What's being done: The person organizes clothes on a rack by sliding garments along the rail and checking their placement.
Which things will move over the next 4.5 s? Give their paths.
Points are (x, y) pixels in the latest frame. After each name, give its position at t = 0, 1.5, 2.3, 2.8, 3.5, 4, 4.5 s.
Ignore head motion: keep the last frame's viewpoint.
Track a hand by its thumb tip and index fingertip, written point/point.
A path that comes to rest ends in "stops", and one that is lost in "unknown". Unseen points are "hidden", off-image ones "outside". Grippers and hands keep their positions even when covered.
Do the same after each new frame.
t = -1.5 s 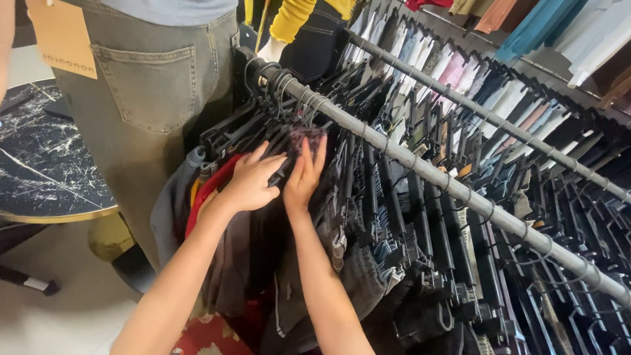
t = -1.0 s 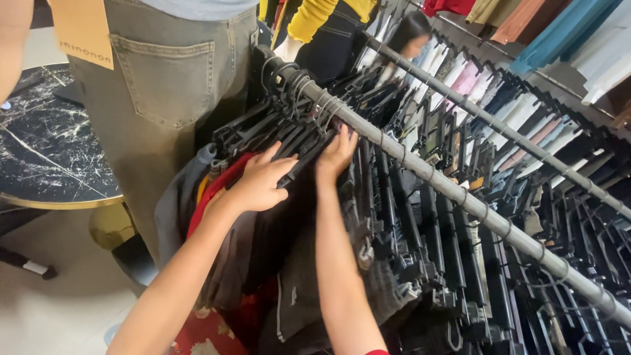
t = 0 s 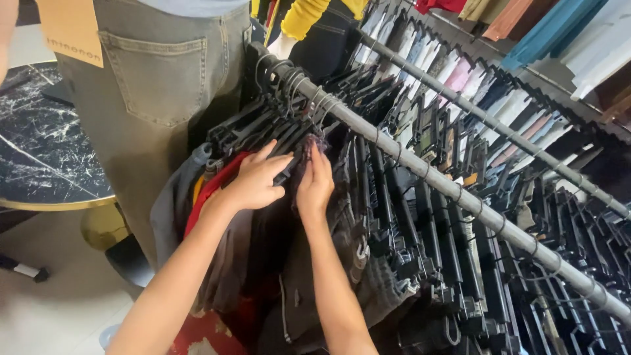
dark purple plaid cloth: (312, 146) (241, 274) (321, 212) (341, 158) (345, 177) (338, 139) (340, 143)
black denim shorts on hanger: (306, 281) (306, 281) (330, 298) (329, 276) (325, 269) (326, 268) (325, 264)
dark brown shorts on hanger: (262, 237) (253, 246) stops
left hand: (279, 190)/(295, 157) (223, 260)/(225, 241) (320, 220)/(314, 204) (339, 165)/(338, 158) (345, 187)/(341, 179) (343, 140)/(341, 136) (346, 146)/(346, 141)
right hand: (311, 161)/(314, 142) (265, 212)/(300, 176) (357, 215)/(360, 200) (364, 218)/(360, 202) (362, 213)/(360, 198) (361, 217)/(359, 203) (361, 220)/(360, 207)

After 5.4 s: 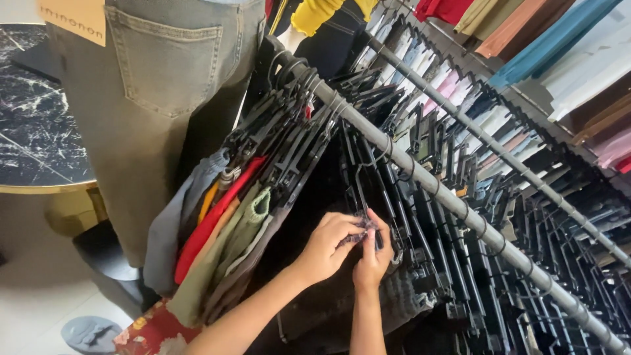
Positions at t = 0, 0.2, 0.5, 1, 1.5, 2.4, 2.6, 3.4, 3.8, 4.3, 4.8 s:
dark purple plaid cloth: (357, 232) (349, 235) (300, 262) (296, 245) (310, 180) (282, 191) (294, 180) (323, 166) (330, 128) (304, 169) (300, 178)
black denim shorts on hanger: (330, 291) (327, 304) (354, 328) stops
dark brown shorts on hanger: (251, 258) (251, 258) (251, 258) (286, 227) (249, 271) (241, 265) (240, 269) (247, 261) stops
left hand: (359, 240)/(364, 233) (345, 246)/(349, 237) (295, 263)/(297, 240) (298, 256)/(292, 228) (269, 219)/(274, 208) (260, 217)/(266, 191) (265, 222)/(267, 188) (277, 201)/(273, 186) (277, 201)/(276, 186) stops
right hand: (374, 227)/(371, 211) (362, 232)/(374, 209) (271, 335)/(317, 307) (293, 262)/(304, 232) (305, 192)/(316, 167) (278, 204)/(283, 182) (298, 192)/(301, 169) (327, 177)/(337, 153) (338, 134)/(332, 116) (310, 181)/(310, 155) (308, 187)/(304, 165)

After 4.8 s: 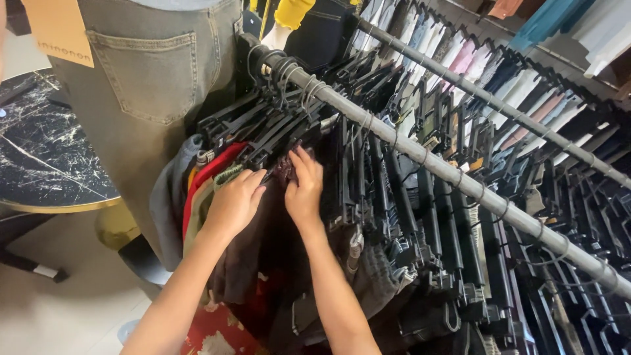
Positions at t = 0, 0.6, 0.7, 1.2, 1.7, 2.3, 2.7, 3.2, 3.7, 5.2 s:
dark purple plaid cloth: (288, 168) (274, 185) (274, 184) (277, 177) (289, 167) (307, 151) (308, 231) (335, 289) (209, 271) (329, 146)
dark brown shorts on hanger: (248, 251) (244, 253) (244, 253) (245, 254) (248, 255) (272, 247) (279, 255) (295, 251) (247, 259) (308, 245)
left hand: (264, 189)/(265, 173) (257, 189)/(262, 172) (256, 189)/(263, 173) (259, 189)/(263, 172) (266, 192)/(266, 174) (283, 205)/(283, 178) (307, 213)/(313, 188) (310, 228)/(297, 198) (216, 264)/(206, 238) (328, 155)/(333, 141)
right hand: (298, 176)/(289, 154) (278, 200)/(269, 174) (278, 200)/(268, 175) (287, 194)/(276, 168) (299, 169)/(300, 153) (316, 161)/(314, 138) (324, 253)/(316, 227) (362, 291)/(375, 271) (277, 254)/(272, 223) (344, 242)/(347, 216)

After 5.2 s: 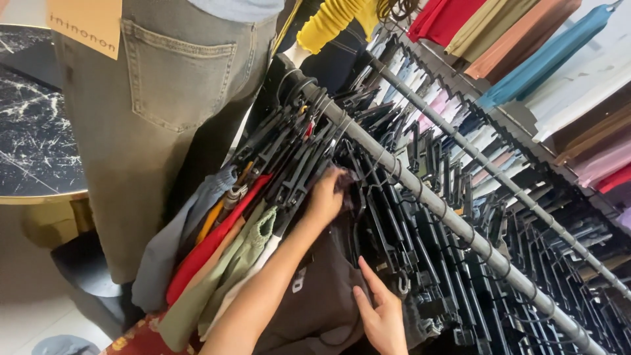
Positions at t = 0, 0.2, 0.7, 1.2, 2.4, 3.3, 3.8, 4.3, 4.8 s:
dark purple plaid cloth: (342, 179) (347, 160) (373, 187) (384, 198) (343, 221) (338, 195) (337, 178) (332, 207) (334, 174)
dark brown shorts on hanger: (317, 286) (321, 283) (324, 297) (323, 301) (312, 311) (311, 305) (315, 296) (315, 301) (318, 288)
left hand: (338, 188)/(347, 175) (344, 161)/(341, 147) (382, 197)/(391, 179) (379, 210)/(397, 205) (332, 238)/(353, 217) (334, 225)/(348, 203) (333, 194)/(345, 178) (328, 223)/(334, 205) (328, 201)/(339, 181)

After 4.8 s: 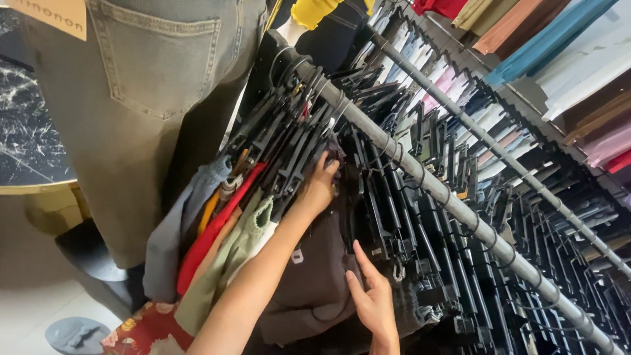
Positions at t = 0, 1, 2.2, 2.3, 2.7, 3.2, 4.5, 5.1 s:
dark purple plaid cloth: (333, 158) (343, 192) (308, 317) (315, 327) (312, 288) (299, 254) (278, 213) (276, 218)
dark brown shorts on hanger: (317, 274) (319, 282) (315, 256) stops
beige shorts on hanger: (258, 245) (258, 245) (258, 245) (258, 245) (318, 241) (253, 266) (236, 267) (232, 271)
left hand: (328, 185)/(339, 164) (339, 205)/(343, 174) (310, 311)/(314, 273) (317, 311)/(308, 270) (327, 260)/(323, 226) (265, 222)/(269, 198) (262, 219)/(270, 194) (259, 220)/(270, 198)
right hand: (349, 273)/(356, 242) (350, 274)/(356, 244) (304, 351)/(323, 308) (299, 339)/(321, 301) (303, 298)/(295, 286) (298, 267)/(303, 239) (280, 207)/(283, 203) (270, 203)/(281, 197)

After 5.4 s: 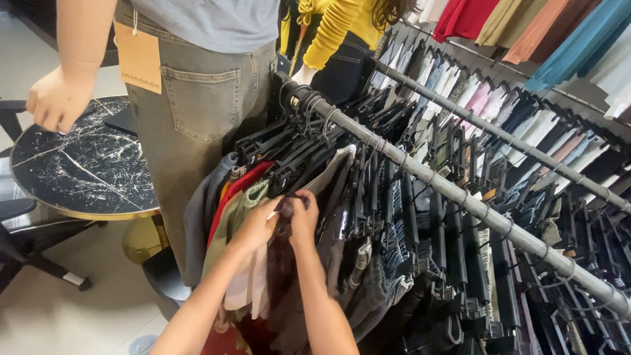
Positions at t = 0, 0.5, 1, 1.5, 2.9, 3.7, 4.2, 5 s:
dark purple plaid cloth: (287, 210) (299, 186) (327, 160) (326, 151) (315, 173) (319, 167) (327, 165) (337, 157)
beige shorts on hanger: (256, 258) (260, 261) (281, 257) (276, 252) (281, 243) (276, 242) (278, 243) (288, 235)
left hand: (277, 214)/(287, 196) (281, 222)/(285, 199) (296, 216)/(296, 188) (297, 199)/(298, 190) (297, 193)/(300, 185) (293, 193)/(297, 181) (292, 194)/(297, 182) (300, 198)/(305, 185)
right hand: (293, 199)/(296, 194) (296, 190)/(298, 175) (326, 161)/(342, 146) (309, 167)/(308, 151) (318, 182)/(319, 164) (325, 174)/(322, 157) (327, 170)/(330, 157) (335, 151)/(338, 149)

